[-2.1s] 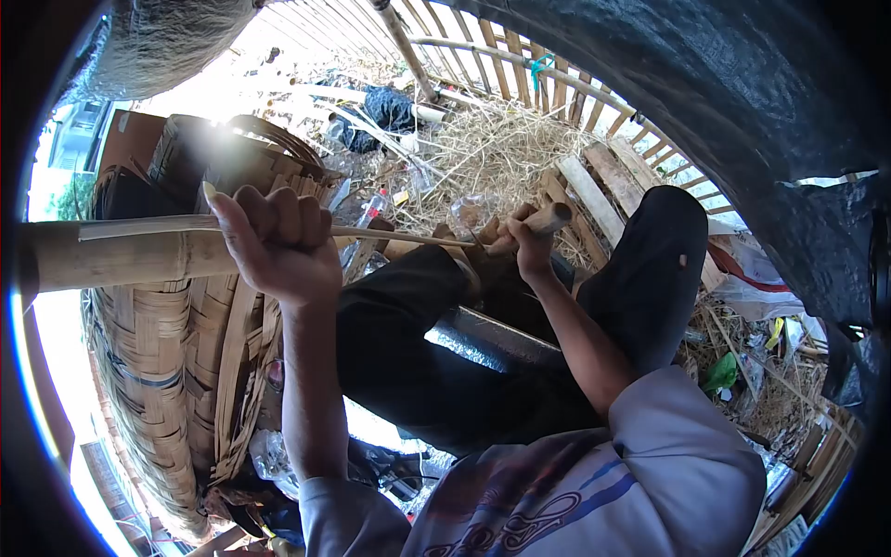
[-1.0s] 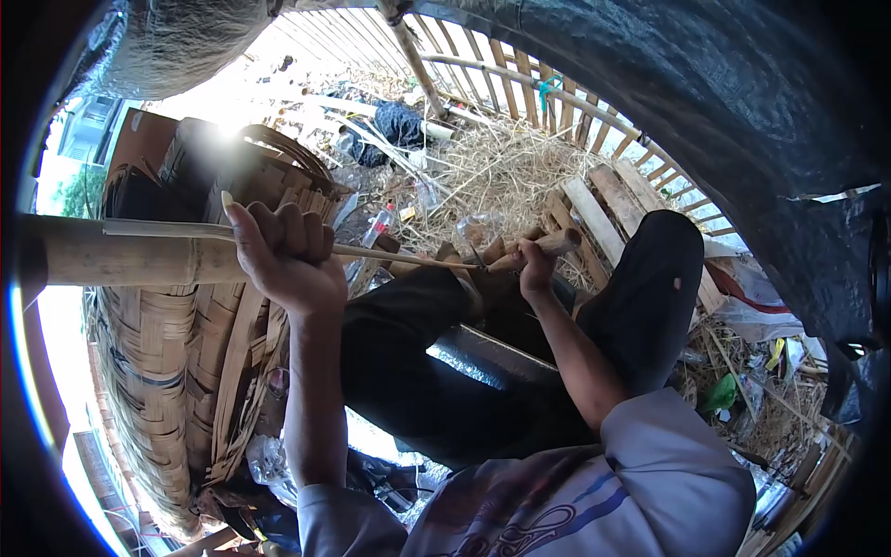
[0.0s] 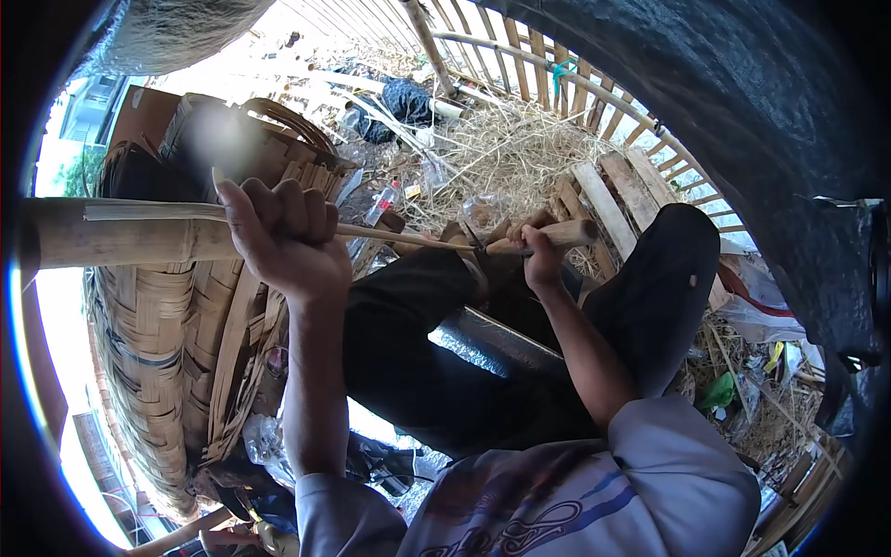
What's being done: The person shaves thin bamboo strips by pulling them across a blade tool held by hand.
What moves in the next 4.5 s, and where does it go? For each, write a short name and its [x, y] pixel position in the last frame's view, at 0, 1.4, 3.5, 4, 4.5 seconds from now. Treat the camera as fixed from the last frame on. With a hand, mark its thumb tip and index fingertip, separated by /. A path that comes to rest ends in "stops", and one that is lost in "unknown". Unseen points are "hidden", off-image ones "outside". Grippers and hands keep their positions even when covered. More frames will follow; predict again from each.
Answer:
right hand: [524, 228]/[529, 234] [534, 223]/[539, 230] [525, 217]/[533, 222] [541, 213]/[546, 219] [523, 216]/[529, 222]

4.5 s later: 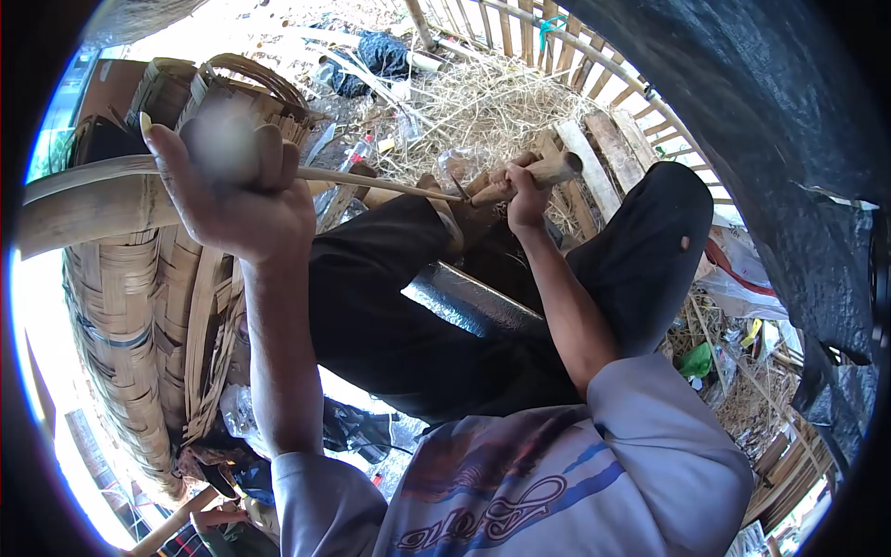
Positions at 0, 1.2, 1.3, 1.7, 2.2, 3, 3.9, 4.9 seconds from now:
right hand: [505, 166]/[511, 173] [500, 164]/[505, 168] [501, 163]/[505, 167] [494, 178]/[498, 181] [516, 165]/[522, 167] [509, 171]/[514, 173] [491, 177]/[495, 183] [489, 172]/[496, 175]

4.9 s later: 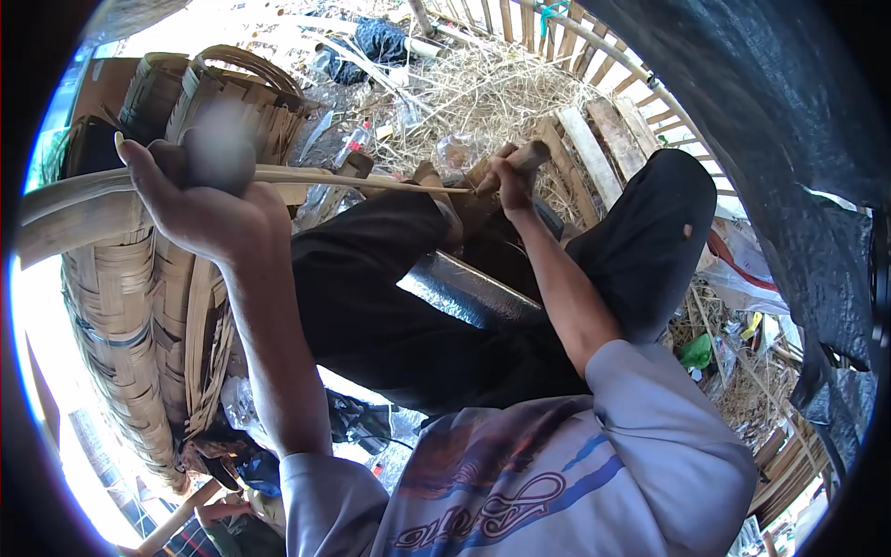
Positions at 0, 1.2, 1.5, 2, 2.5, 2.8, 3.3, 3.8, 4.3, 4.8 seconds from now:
thin bamboo strip: [285, 174] [279, 170] [257, 180] [281, 194] [282, 240] [239, 289] [246, 323] [225, 292] [252, 130] [352, 131]
wooden-handled blade tool: [511, 167] [513, 174] [521, 171] [507, 181] [504, 184] [527, 181] [537, 185] [521, 176] [532, 173] [585, 194]
left hand: [126, 149]/[173, 193] [124, 136]/[173, 179] [129, 148]/[172, 188] [136, 174]/[204, 216] [151, 243]/[227, 266] [228, 312]/[298, 283] [244, 334]/[295, 303] [218, 296]/[272, 267] [251, 158]/[304, 153] [344, 158]/[391, 167]
right hand: [489, 160]/[496, 164] [497, 161]/[500, 166] [505, 157]/[511, 162] [482, 178]/[489, 183] [480, 183]/[485, 184] [514, 169]/[514, 171] [528, 166]/[534, 173] [507, 164]/[516, 168] [541, 143]/[542, 149] [601, 162]/[593, 177]

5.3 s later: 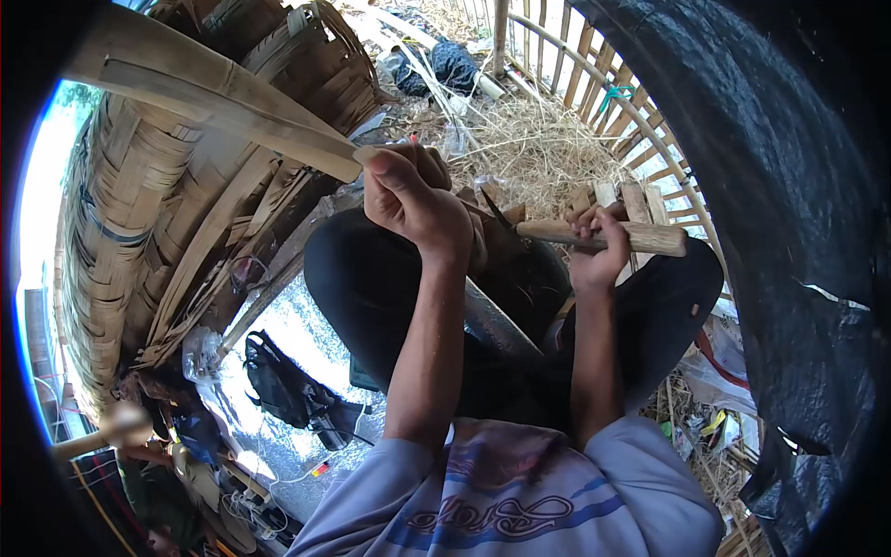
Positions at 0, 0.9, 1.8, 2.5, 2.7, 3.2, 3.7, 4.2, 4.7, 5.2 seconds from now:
thin bamboo strip: [348, 150] [377, 137] [371, 131] [373, 147] [372, 146] [376, 141] [356, 159] [360, 202] [374, 209] [368, 204]
wooden-handled blade tool: [596, 234] [571, 231] [567, 224] [560, 222] [559, 217] [567, 220] [576, 230] [586, 233] stops
left hand: [364, 160]/[416, 181] [386, 139]/[430, 179] [383, 130]/[416, 174] [373, 136]/[411, 181] [377, 138]/[417, 182] [390, 134]/[425, 179] [371, 155]/[410, 189] [345, 200]/[395, 218] [352, 212]/[400, 225] [350, 199]/[398, 217]
right hand: [603, 214]/[601, 226] [558, 215]/[563, 223] [556, 210]/[561, 219] [545, 213]/[551, 220] [545, 210]/[548, 215] [547, 213]/[549, 214] [567, 217]/[569, 221] [584, 214]/[585, 220] [576, 211]/[577, 219] [584, 212]/[586, 222]

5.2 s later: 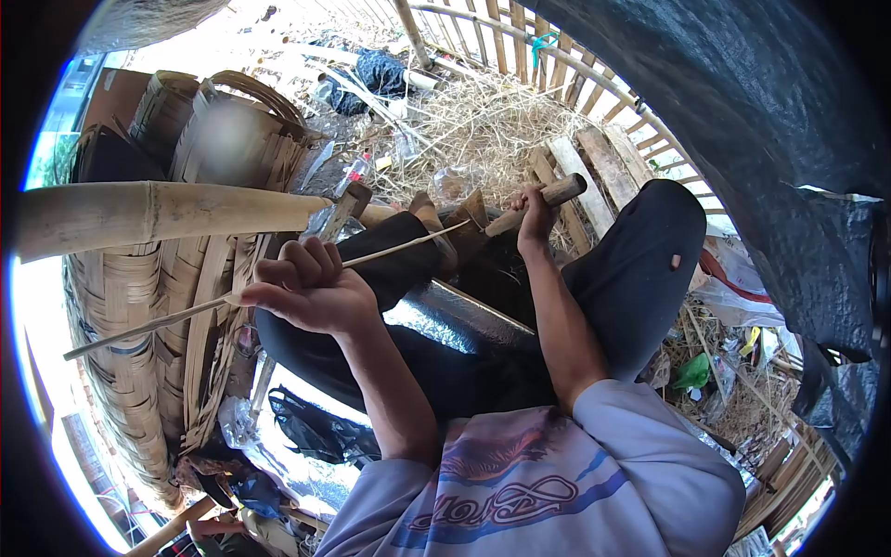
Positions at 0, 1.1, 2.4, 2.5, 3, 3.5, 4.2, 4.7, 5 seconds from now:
thin bamboo strip: [258, 291] [255, 280] [264, 267] [258, 271] [257, 271] [256, 271] [250, 273] [257, 275] [266, 270]
wooden-handled blade tool: [535, 205] [523, 213] [512, 201] [519, 190] [523, 194] [513, 207] [514, 202] [513, 210] [521, 217]
left hand: [237, 299]/[294, 287] [240, 280]/[297, 272] [257, 270]/[310, 268] [243, 271]/[301, 269] unknown
right hand: [525, 184]/[531, 193] [497, 206]/[507, 213] [497, 189]/[503, 194] [505, 182]/[509, 189] [503, 186]/[510, 193] [490, 204]/[497, 210] [493, 196]/[501, 204] [500, 202]/[504, 204] [509, 204]/[511, 208]

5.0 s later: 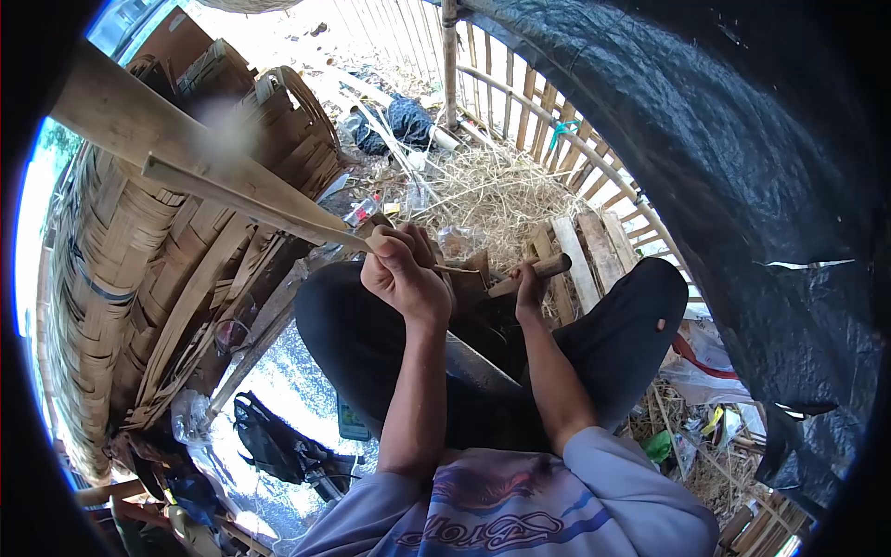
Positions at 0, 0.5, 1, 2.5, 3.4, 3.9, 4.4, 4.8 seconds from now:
thin bamboo strip: [359, 244] [371, 203] [403, 233] [427, 186] [480, 126] [440, 180] [436, 159] [397, 151]
wooden-handled blade tool: [529, 276] [522, 300] [528, 308] [550, 274] [571, 270] [564, 245] [558, 238] [538, 228]
left hand: [377, 247]/[406, 264] [372, 218]/[415, 222] [413, 245]/[434, 263] [431, 193]/[439, 216] [482, 149]/[473, 166] [448, 93]/[436, 131] [450, 109]/[445, 139] [403, 118]/[404, 148]
right hand: [521, 263]/[522, 267] [514, 289]/[516, 290] [511, 302]/[520, 301] [576, 249]/[555, 257] [591, 237]/[579, 251] [581, 212]/[578, 226] [567, 208]/[570, 222] [533, 202]/[540, 212]

